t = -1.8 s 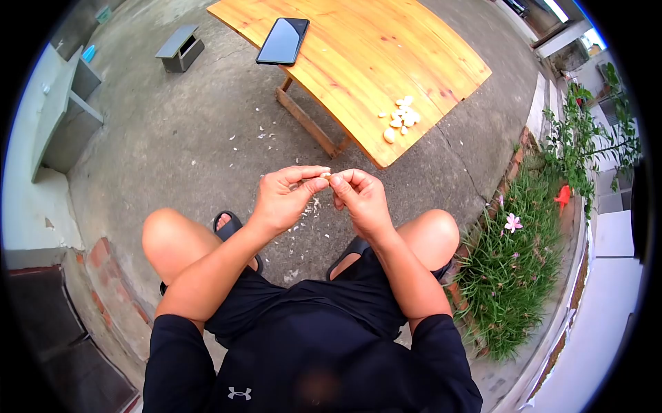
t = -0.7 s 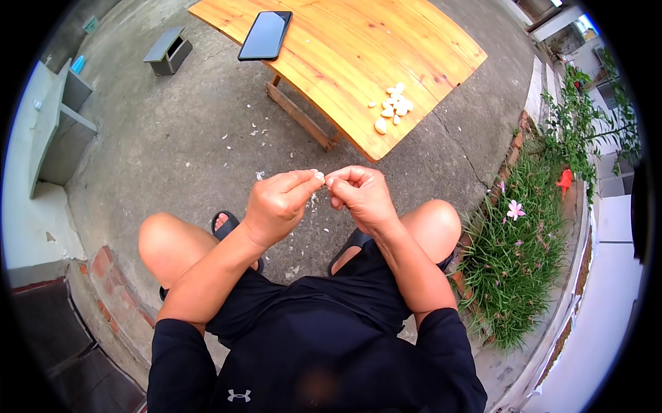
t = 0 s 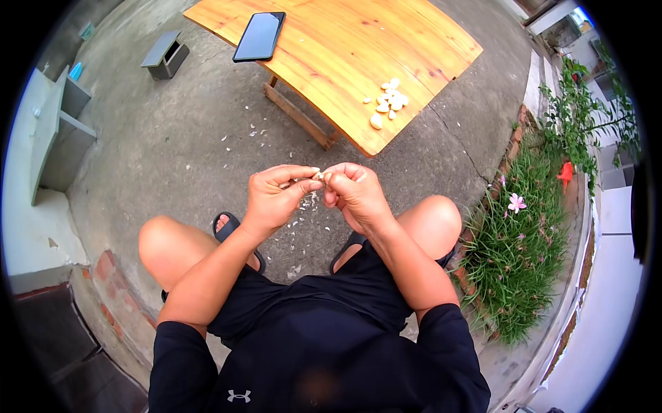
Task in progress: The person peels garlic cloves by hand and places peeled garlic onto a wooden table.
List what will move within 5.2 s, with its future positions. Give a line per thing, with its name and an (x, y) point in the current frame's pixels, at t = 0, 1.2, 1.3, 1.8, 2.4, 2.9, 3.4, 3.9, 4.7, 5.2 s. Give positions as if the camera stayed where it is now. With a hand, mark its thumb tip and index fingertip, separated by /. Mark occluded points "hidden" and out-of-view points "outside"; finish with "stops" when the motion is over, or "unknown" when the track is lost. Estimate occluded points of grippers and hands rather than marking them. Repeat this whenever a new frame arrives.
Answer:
small garlic clove: (319, 177) (303, 172) (305, 174) (313, 184) (315, 187) (314, 187) (316, 188) (311, 184) stops
left hand: (316, 183)/(315, 169) (301, 174)/(302, 171) (304, 178)/(303, 172) (312, 188)/(311, 183) (314, 191)/(313, 185) (314, 191)/(312, 184) (314, 191)/(313, 183) (307, 186)/(308, 178) stops
right hand: (326, 176)/(324, 177) (328, 181)/(329, 183) (324, 179)/(323, 179) (320, 190)/(320, 188) (321, 190)/(322, 189) (322, 190)/(324, 188) (320, 189)/(324, 189) (329, 183)/(331, 183) (321, 190)/(321, 186) (320, 188)/(319, 182)

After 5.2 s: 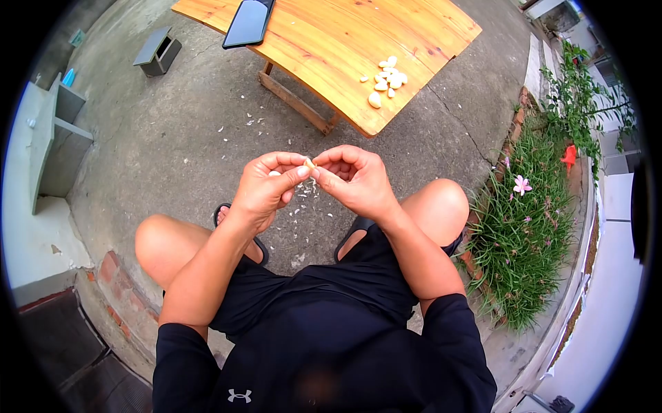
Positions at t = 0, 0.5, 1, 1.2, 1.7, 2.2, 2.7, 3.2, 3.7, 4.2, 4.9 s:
left hand: (305, 169)/(306, 162) (304, 168)/(305, 161) (296, 157)/(300, 153) (300, 162)/(307, 158) (307, 171)/(311, 162) (308, 175)/(312, 166) (313, 179)/(317, 163) (310, 173)/(316, 163) (302, 165)/(310, 156) (301, 165)/(306, 158) (305, 169)/(311, 162)
right hand: (318, 172)/(317, 166) (321, 164)/(320, 168) (330, 165)/(322, 161) (329, 163)/(324, 154) (322, 173)/(322, 169) (319, 180)/(323, 178) (318, 173)/(323, 174) (319, 173)/(323, 173) (327, 164)/(330, 164) (320, 178)/(318, 168) (322, 173)/(326, 170)

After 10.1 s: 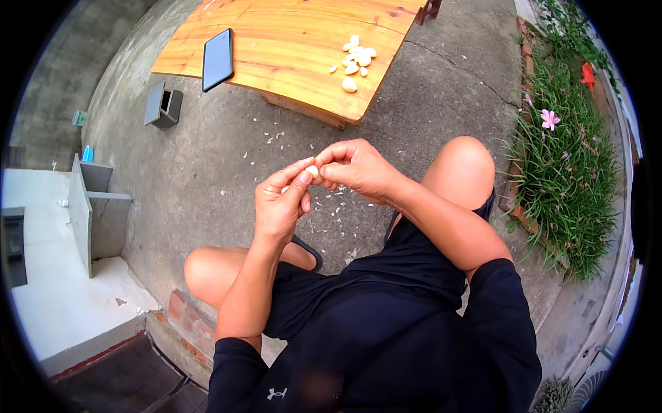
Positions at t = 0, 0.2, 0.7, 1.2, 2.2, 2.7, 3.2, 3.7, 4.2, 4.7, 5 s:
right hand: (319, 171)/(314, 171) (319, 168)/(313, 163) (319, 170)/(319, 165) (319, 174)/(327, 168) (323, 164)/(318, 158) (324, 174)/(325, 169) (320, 172)/(322, 166) (320, 170)/(321, 164) (321, 174)/(327, 169) stops

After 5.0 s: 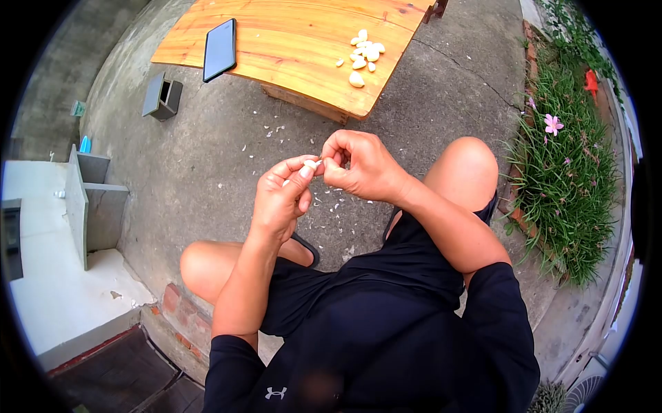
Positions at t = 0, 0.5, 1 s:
right hand: (324, 169)/(333, 163) (329, 160)/(334, 156) (326, 155)/(324, 152)

